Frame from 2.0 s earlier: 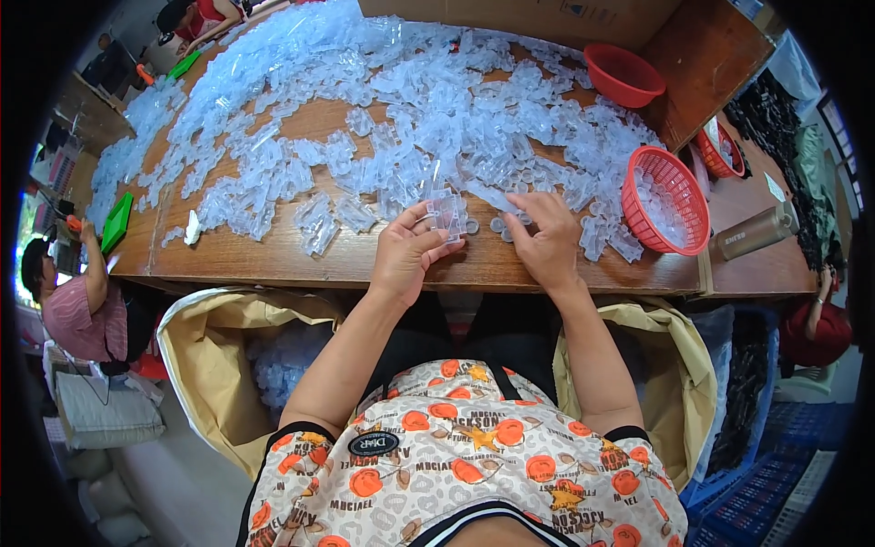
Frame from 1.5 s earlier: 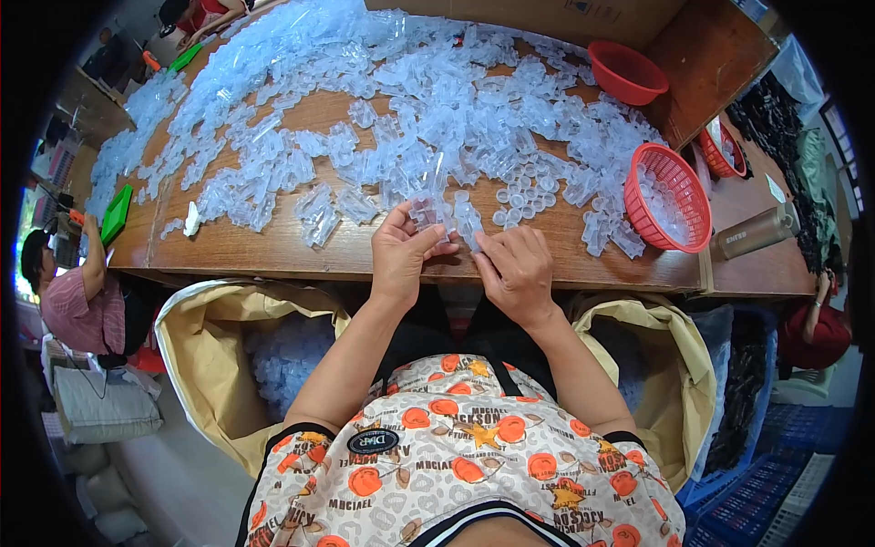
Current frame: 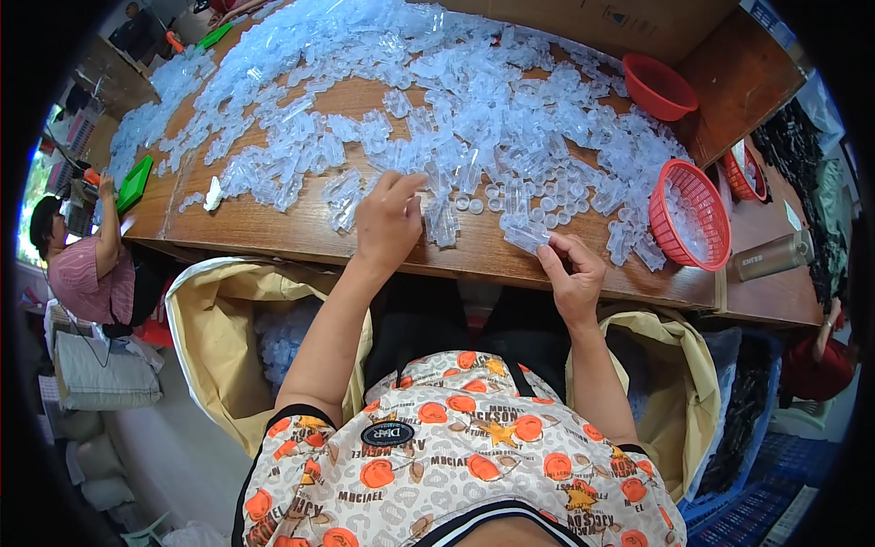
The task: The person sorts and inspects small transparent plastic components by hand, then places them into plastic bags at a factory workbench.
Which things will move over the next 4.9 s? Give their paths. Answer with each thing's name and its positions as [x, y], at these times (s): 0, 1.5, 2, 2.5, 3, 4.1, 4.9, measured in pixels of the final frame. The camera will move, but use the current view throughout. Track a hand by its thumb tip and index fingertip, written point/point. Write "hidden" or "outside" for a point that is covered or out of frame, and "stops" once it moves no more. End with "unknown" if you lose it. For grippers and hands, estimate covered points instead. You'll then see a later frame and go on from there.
clear plastic shell piece: hidden [399, 197] [497, 219] [530, 224] [529, 222] [522, 236] [522, 236]
left hand: [414, 198]/[421, 183] [409, 205]/[388, 186] [476, 203]/[493, 196] [520, 235]/[526, 207] [517, 234]/[520, 203] [511, 257]/[518, 210] [516, 250]/[517, 214]
right hand: [541, 250]/[545, 239] [538, 255]/[542, 236] [551, 249]/[548, 233] [538, 226]/[554, 201] [530, 241]/[551, 204] [533, 264]/[543, 230] [525, 262]/[544, 224]

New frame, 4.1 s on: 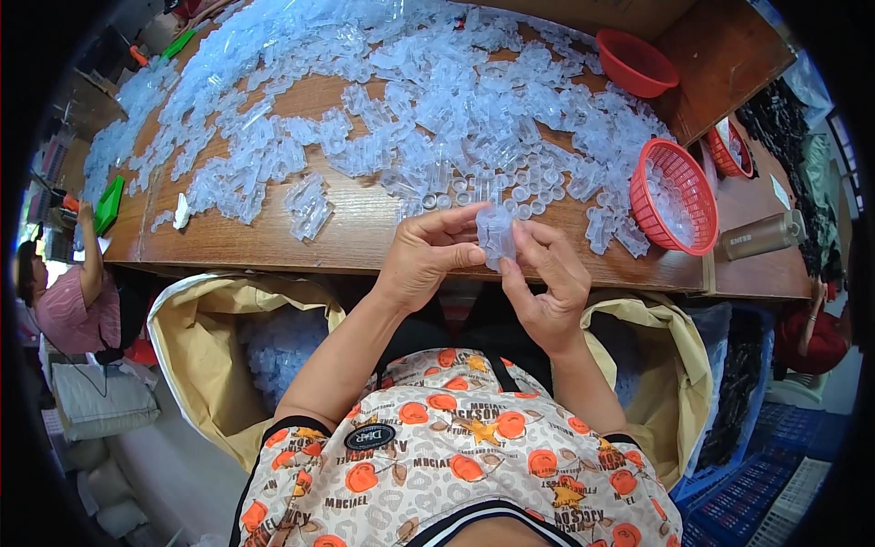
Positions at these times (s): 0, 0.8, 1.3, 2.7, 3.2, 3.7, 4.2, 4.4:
clear plastic shell piece: [496, 235] [497, 234] [492, 243] [478, 250] [492, 255] [479, 252] [497, 252] [495, 248]
clear plastic shell piece: [492, 234] [493, 233] [488, 241] [475, 250] [489, 255] [478, 252] [496, 252] [494, 248]
left hand: [481, 257]/[487, 205] [487, 248]/[486, 208] [477, 249]/[482, 205] [454, 251]/[474, 213] [473, 259]/[488, 211] [476, 253]/[474, 221] [489, 245]/[498, 222] [488, 241]/[498, 220]
right hand: [506, 262]/[513, 227] [498, 260]/[515, 219] [481, 277]/[505, 227] [473, 278]/[499, 233] [526, 250]/[497, 254] [527, 241]/[532, 223] [523, 239]/[519, 245] [522, 240]/[511, 233]

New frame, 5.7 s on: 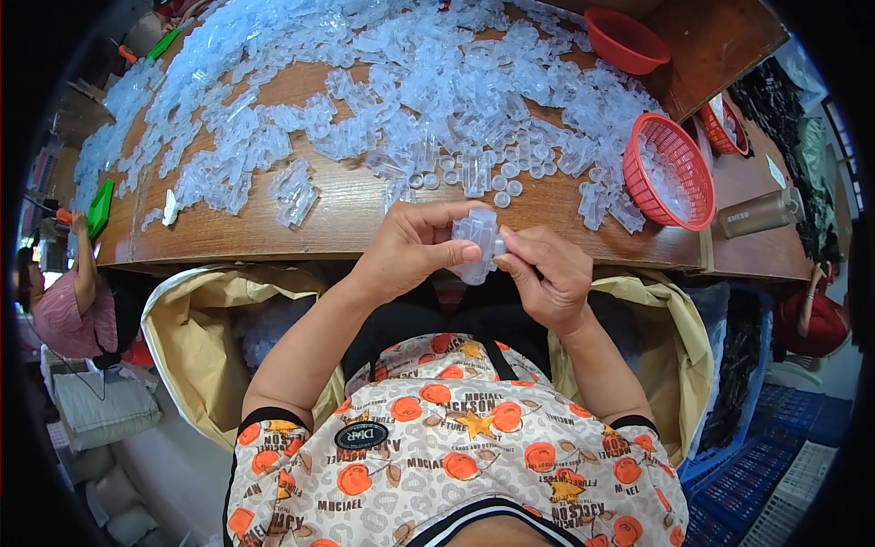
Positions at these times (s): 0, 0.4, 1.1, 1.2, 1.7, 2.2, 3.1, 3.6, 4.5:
clear plastic shell piece: [476, 246] [499, 306] [485, 307] [483, 308] [497, 287] [493, 260] [466, 303] [301, 311] hidden
clear plastic shell piece: [474, 246] [499, 306] [485, 307] [483, 308] [497, 287] [493, 260] [466, 303] [301, 311] hidden
left hand: [477, 251]/[489, 209] [507, 309]/[511, 300] [485, 317]/[490, 305] [488, 317]/[498, 295] [501, 304]/[511, 258] [494, 254]/[504, 229] [471, 268]/[481, 268] [306, 300]/[309, 284] [411, 211]/[382, 157]
right hand: [498, 255]/[504, 234] [483, 270]/[467, 255] [469, 274]/[456, 272] [484, 264]/[463, 268] [515, 216]/[474, 240] [547, 168]/[503, 175] [462, 243]/[440, 245] [556, 233]/[562, 219] [481, 201]/[494, 186]

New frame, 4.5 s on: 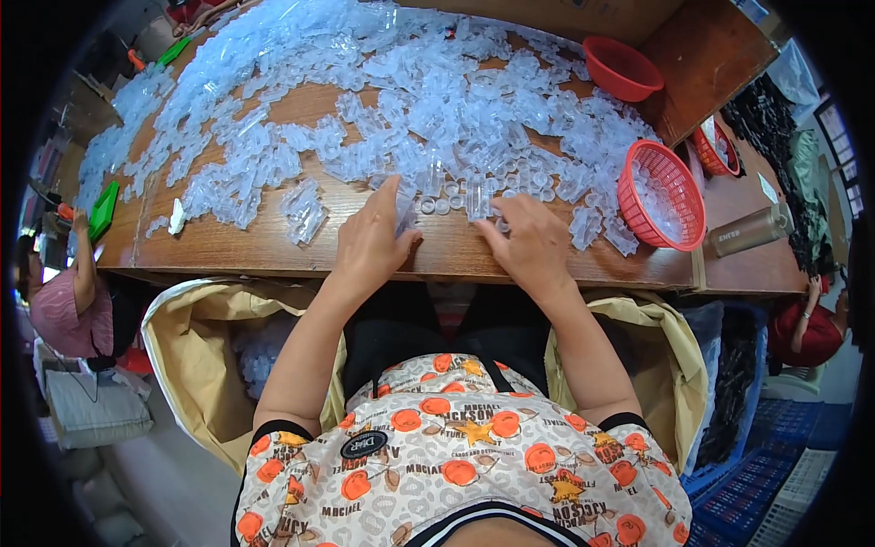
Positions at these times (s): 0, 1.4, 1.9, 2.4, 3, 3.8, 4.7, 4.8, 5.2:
clear plastic shell piece: [405, 209] [429, 233] [442, 241] [463, 241] [461, 243] [475, 229] stops
clear plastic shell piece: [479, 198] [471, 214] [476, 204] stops
clear plastic shell piece: [305, 216] [305, 216] [305, 216] [305, 216] [368, 213] [467, 226] stops
left hand: [417, 233]/[392, 180] [424, 216]/[427, 203] [438, 233]/[441, 216] [389, 215]/[373, 189] [374, 231]/[359, 204] [454, 247]/[459, 203] [463, 249]/[467, 194] stops
right hand: [485, 225]/[498, 212] [492, 244]/[492, 230] [460, 248]/[466, 227] [468, 241]/[466, 231] [467, 242]/[466, 231] [486, 235]/[495, 210] [490, 261]/[491, 226] stops

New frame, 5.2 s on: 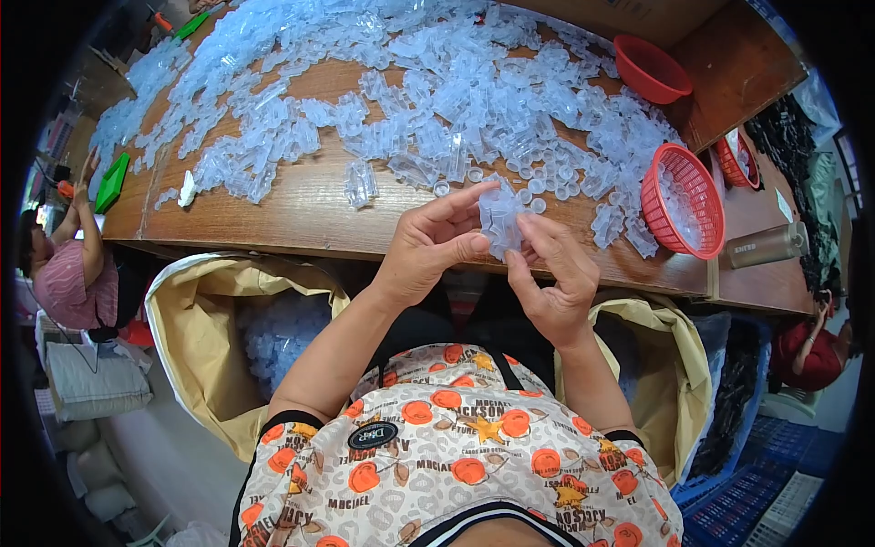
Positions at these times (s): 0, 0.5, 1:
clear plastic shell piece: [503, 222] [502, 225] [490, 239]
clear plastic shell piece: [498, 217] [498, 222] [487, 236]
left hand: [487, 243]/[494, 183] [492, 249]/[498, 189] [481, 242]/[484, 210]
right hand: [513, 254]/[519, 219] [508, 262]/[516, 224] [491, 265]/[506, 236]

